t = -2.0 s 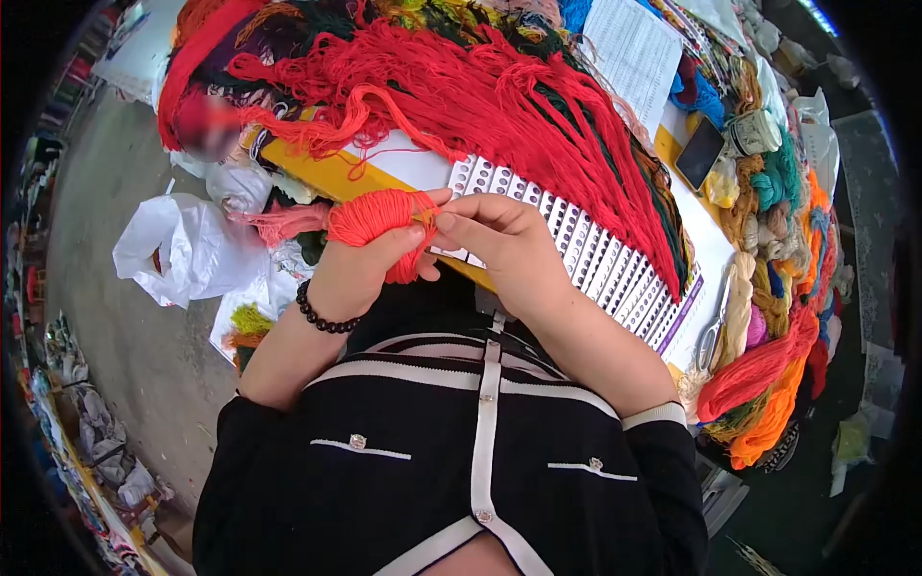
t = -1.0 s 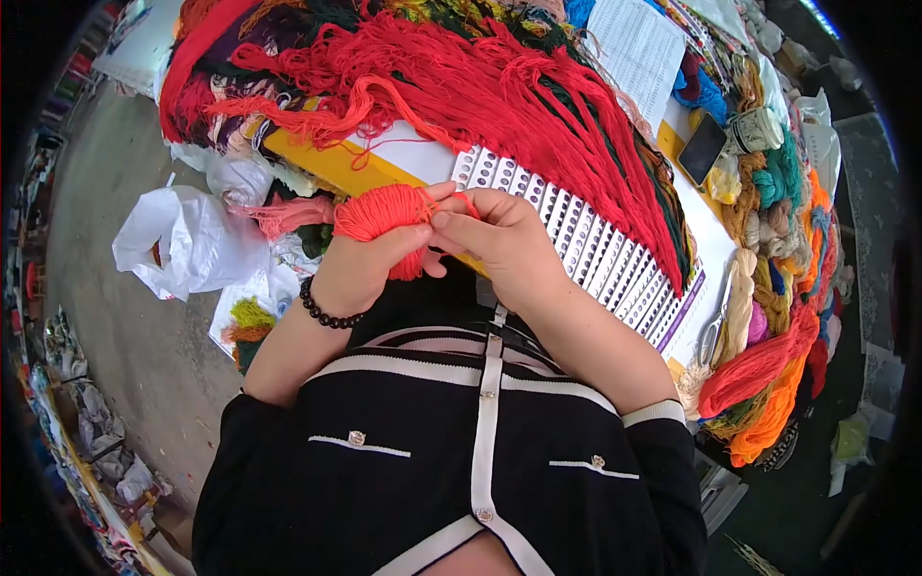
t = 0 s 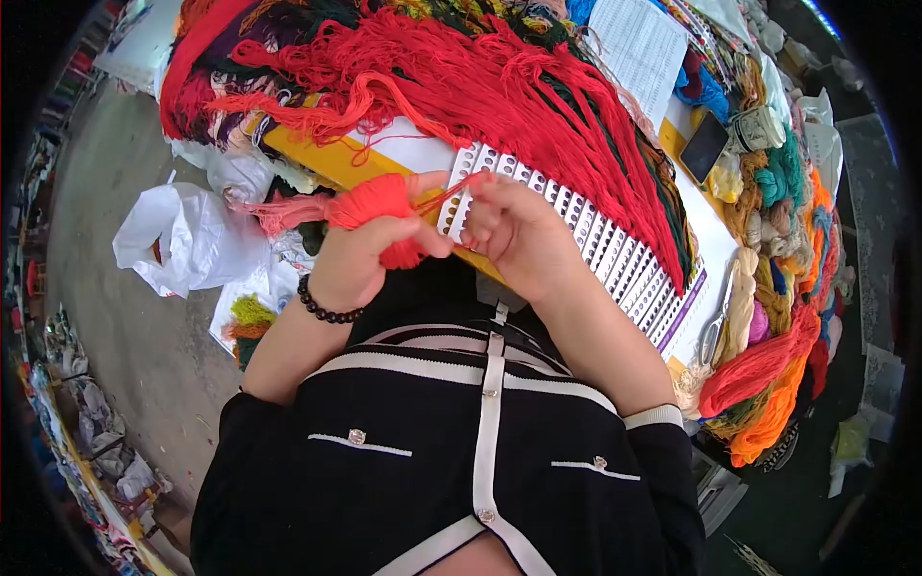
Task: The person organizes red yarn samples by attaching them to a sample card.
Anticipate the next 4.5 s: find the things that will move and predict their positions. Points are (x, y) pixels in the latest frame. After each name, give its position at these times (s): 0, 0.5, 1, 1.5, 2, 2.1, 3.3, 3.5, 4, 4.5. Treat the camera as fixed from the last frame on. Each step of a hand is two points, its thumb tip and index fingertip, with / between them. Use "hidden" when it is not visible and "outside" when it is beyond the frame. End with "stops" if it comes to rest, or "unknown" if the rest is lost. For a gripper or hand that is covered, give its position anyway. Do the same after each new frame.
coral-red yarn skein: (375, 206) (387, 211) (377, 208) (397, 213) (386, 207) (384, 209) (396, 210) (403, 213) (392, 209) (400, 211)
left hand: (414, 221)/(439, 185) (426, 228)/(450, 189) (415, 205)/(435, 193) (441, 237)/(457, 187) (420, 212)/(441, 189) (425, 211)/(442, 202) (433, 228)/(452, 187) (439, 237)/(457, 190) (423, 222)/(446, 191) (431, 231)/(453, 192)
right hand: (486, 191)/(470, 193) (447, 212)/(442, 226) (452, 210)/(440, 211) (442, 211)/(436, 220) (457, 209)/(445, 204) (453, 211)/(442, 207) (456, 213)/(448, 216) (451, 218)/(445, 223) (464, 211)/(455, 211) (443, 217)/(438, 219)

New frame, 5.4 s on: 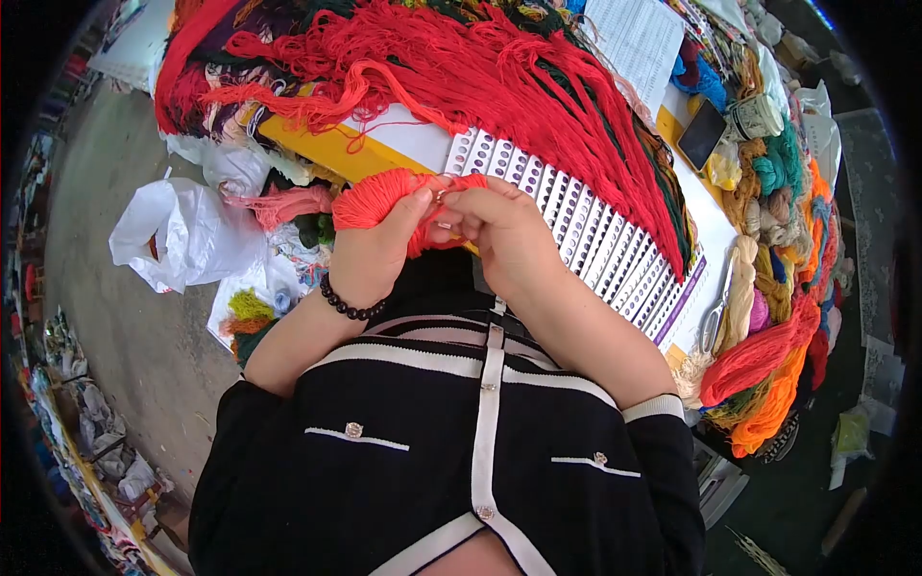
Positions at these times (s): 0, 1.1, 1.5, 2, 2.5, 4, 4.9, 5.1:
coral-red yarn skein: (382, 200) (212, 250) (440, 208) (382, 165) (429, 141) (442, 135) (414, 125) (410, 132)
small bunch of coral-red yarn strands: (467, 183) (661, 249) (615, 211) (626, 231) (604, 218) (553, 221) (331, 89) (328, 91)
white punched sample card: (478, 156) (478, 156) (478, 156) (478, 156) (471, 180) (474, 191) stops
left hand: (418, 194)/(437, 185) (178, 223)/(185, 211) (484, 222)/(491, 238) (439, 172)/(457, 157) (478, 121)/(482, 129) (488, 145)/(504, 107) (463, 147)/(474, 101) (472, 161)/(469, 100)
right hand: (456, 191)/(445, 195) (770, 209)/(765, 203) (514, 249)/(507, 236) (710, 143)/(698, 139) (496, 140)/(498, 155) (496, 140)/(494, 148) (488, 147)/(478, 139) (497, 136)/(492, 130)

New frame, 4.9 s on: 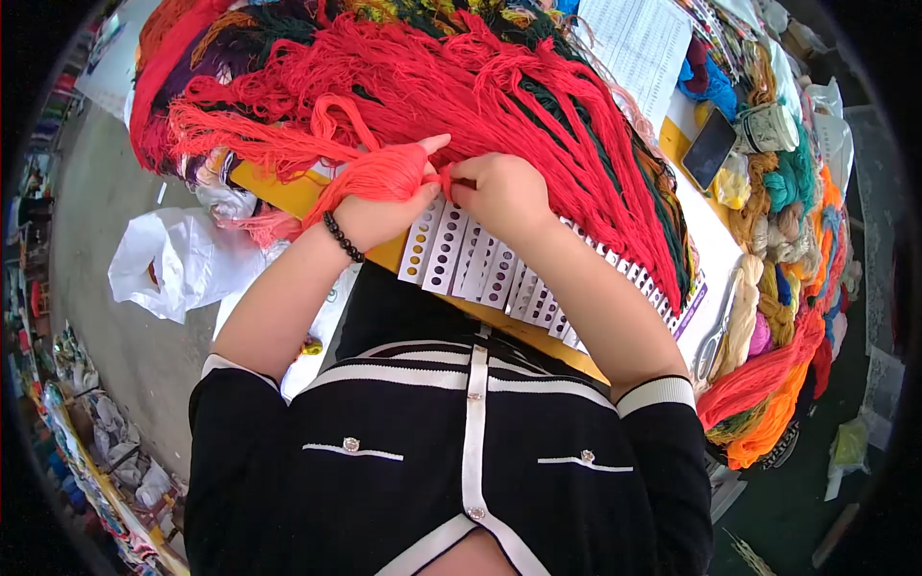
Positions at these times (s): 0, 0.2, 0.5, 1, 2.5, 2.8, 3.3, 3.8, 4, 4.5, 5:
coral-red yarn skein: (382, 174) (379, 182) (381, 177) (283, 149) (349, 276) (348, 276) (350, 277) (362, 278) (359, 276) stops
small bunch of coral-red yarn strands: (288, 145) (284, 147) (289, 144) (352, 157) (312, 157) stops
small bunch of coral-red yarn strands: hidden hidden hidden hidden hidden hidden hidden hidden hidden (431, 272) (428, 250)
left hand: (437, 196)/(447, 141) (448, 208)/(442, 138) (448, 209)/(440, 140) (321, 147)/(325, 113) (397, 289)/(415, 253) (397, 276)/(417, 251) (387, 270)/(413, 254) (401, 287)/(415, 241) (402, 296)/(421, 256) (392, 274)/(413, 261) (391, 287)/(412, 244)
right hand: (466, 190)/(455, 180) (476, 177)/(470, 170) (473, 184)/(476, 166) (454, 187)/(453, 170) (421, 275)/(407, 272) (417, 276)/(405, 272) (418, 276)/(405, 272) (411, 280)/(401, 284) (412, 288)/(402, 290) (421, 287)/(410, 285) (434, 266)/(420, 273)

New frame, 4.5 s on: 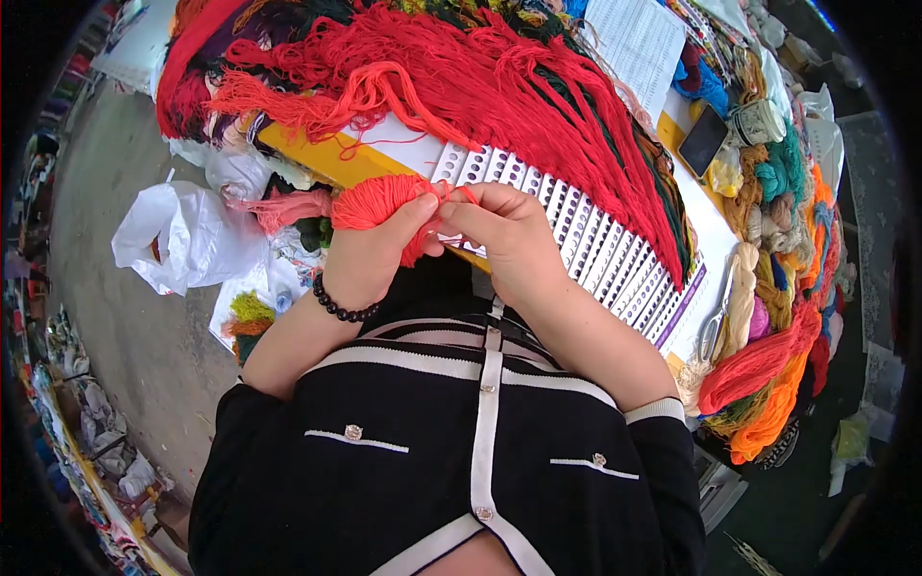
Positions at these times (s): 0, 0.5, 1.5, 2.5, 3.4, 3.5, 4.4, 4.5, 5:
coral-red yarn skein: (380, 203) (386, 201) (398, 204) (393, 206) (378, 207) (378, 206) (391, 208) (389, 205) (329, 218)
small bunch of coral-red yarn strands: (462, 194) (459, 179) (461, 187) (456, 191) (461, 194) (461, 191) (463, 190) (466, 190) (478, 176)
left hand: (423, 201)/(442, 195) (422, 213)/(443, 178) (435, 224)/(452, 180) (434, 225)/(452, 181) (421, 201)/(441, 187) (416, 199)/(438, 188) (428, 227)/(447, 184) (426, 226)/(446, 184) (282, 173)/(309, 164)
right hand: (452, 208)/(442, 207) (464, 194)/(450, 201) (440, 208)/(435, 215) (438, 208)/(432, 217) (442, 206)/(427, 201) (443, 205)/(428, 200) (442, 205)/(439, 217) (444, 204)/(440, 213) (551, 173)/(533, 165)

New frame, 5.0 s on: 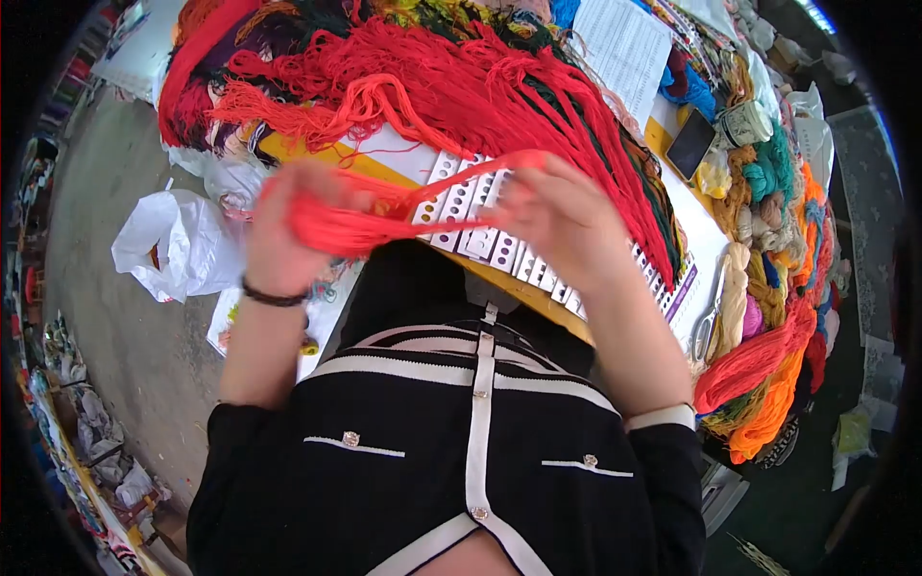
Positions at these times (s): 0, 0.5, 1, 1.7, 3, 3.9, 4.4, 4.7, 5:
coral-red yarn skein: (329, 222) (238, 251) (237, 264) (410, 231) (434, 144) (443, 159) (341, 120) (423, 151) (421, 152)
small bunch of coral-red yarn strands: (468, 180) (594, 224) (653, 221) (550, 238) (549, 243) (542, 218) (404, 113) (352, 103) (348, 103)
left hand: (284, 178)/(310, 170) (145, 221)/(147, 216) (254, 215)/(274, 196) (464, 243)/(468, 241) (475, 162)/(475, 150) (486, 169)/(504, 136) (380, 128)/(392, 101) (469, 181)/(478, 133) (479, 186)/(476, 127)
right hand: (537, 175)/(519, 169) (772, 226)/(770, 223) (600, 233)/(593, 219) (595, 217)/(573, 210) (496, 171)/(504, 173) (502, 169)/(494, 171) (497, 151)/(485, 154) (496, 174)/(488, 162) (508, 162)/(501, 154)

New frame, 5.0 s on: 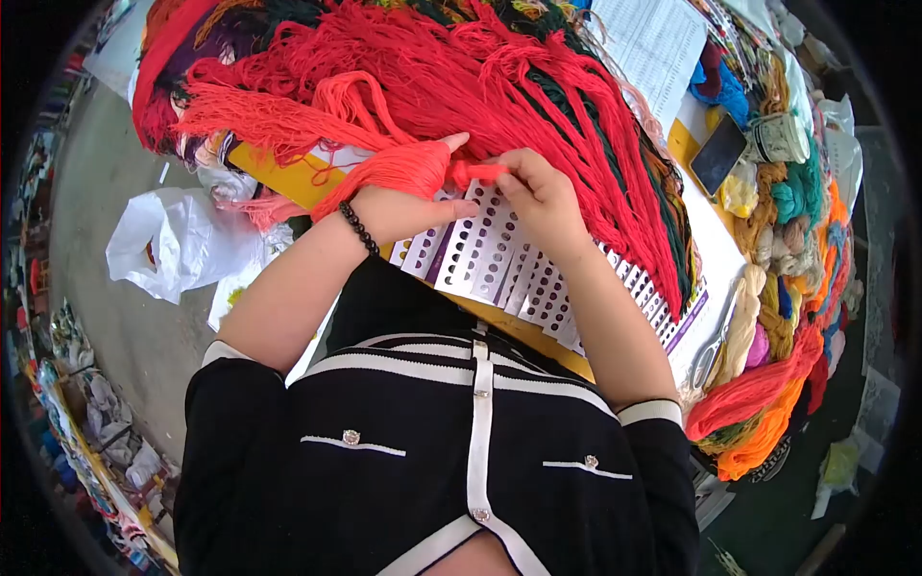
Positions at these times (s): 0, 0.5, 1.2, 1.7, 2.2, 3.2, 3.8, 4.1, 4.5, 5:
coral-red yarn skein: (399, 170) (401, 171) (288, 181) (351, 258) (356, 264) (353, 259) (360, 264) (345, 262) (363, 262) (359, 268)
small bunch of coral-red yarn strands: (303, 127) (315, 123) (347, 111) (326, 132) stops
white punched sample card: (467, 242) (465, 249) (464, 248) (467, 220) stops
left hand: (467, 210)/(466, 136) (456, 199)/(469, 136) (277, 127)/(300, 119) (396, 288)/(415, 229) (401, 286)/(421, 242) (390, 276)/(412, 234) (397, 276)/(418, 234) (391, 257)/(417, 241) (405, 285)/(426, 228) (401, 286)/(428, 240)
right hand: (504, 179)/(496, 168) (470, 196)/(468, 174) (469, 206)/(473, 177) (405, 270)/(391, 271) (414, 277)/(401, 270) (449, 260)/(430, 259) (428, 273)/(421, 267) (440, 257)/(432, 256) (419, 268)/(408, 266) (426, 268)/(418, 260)

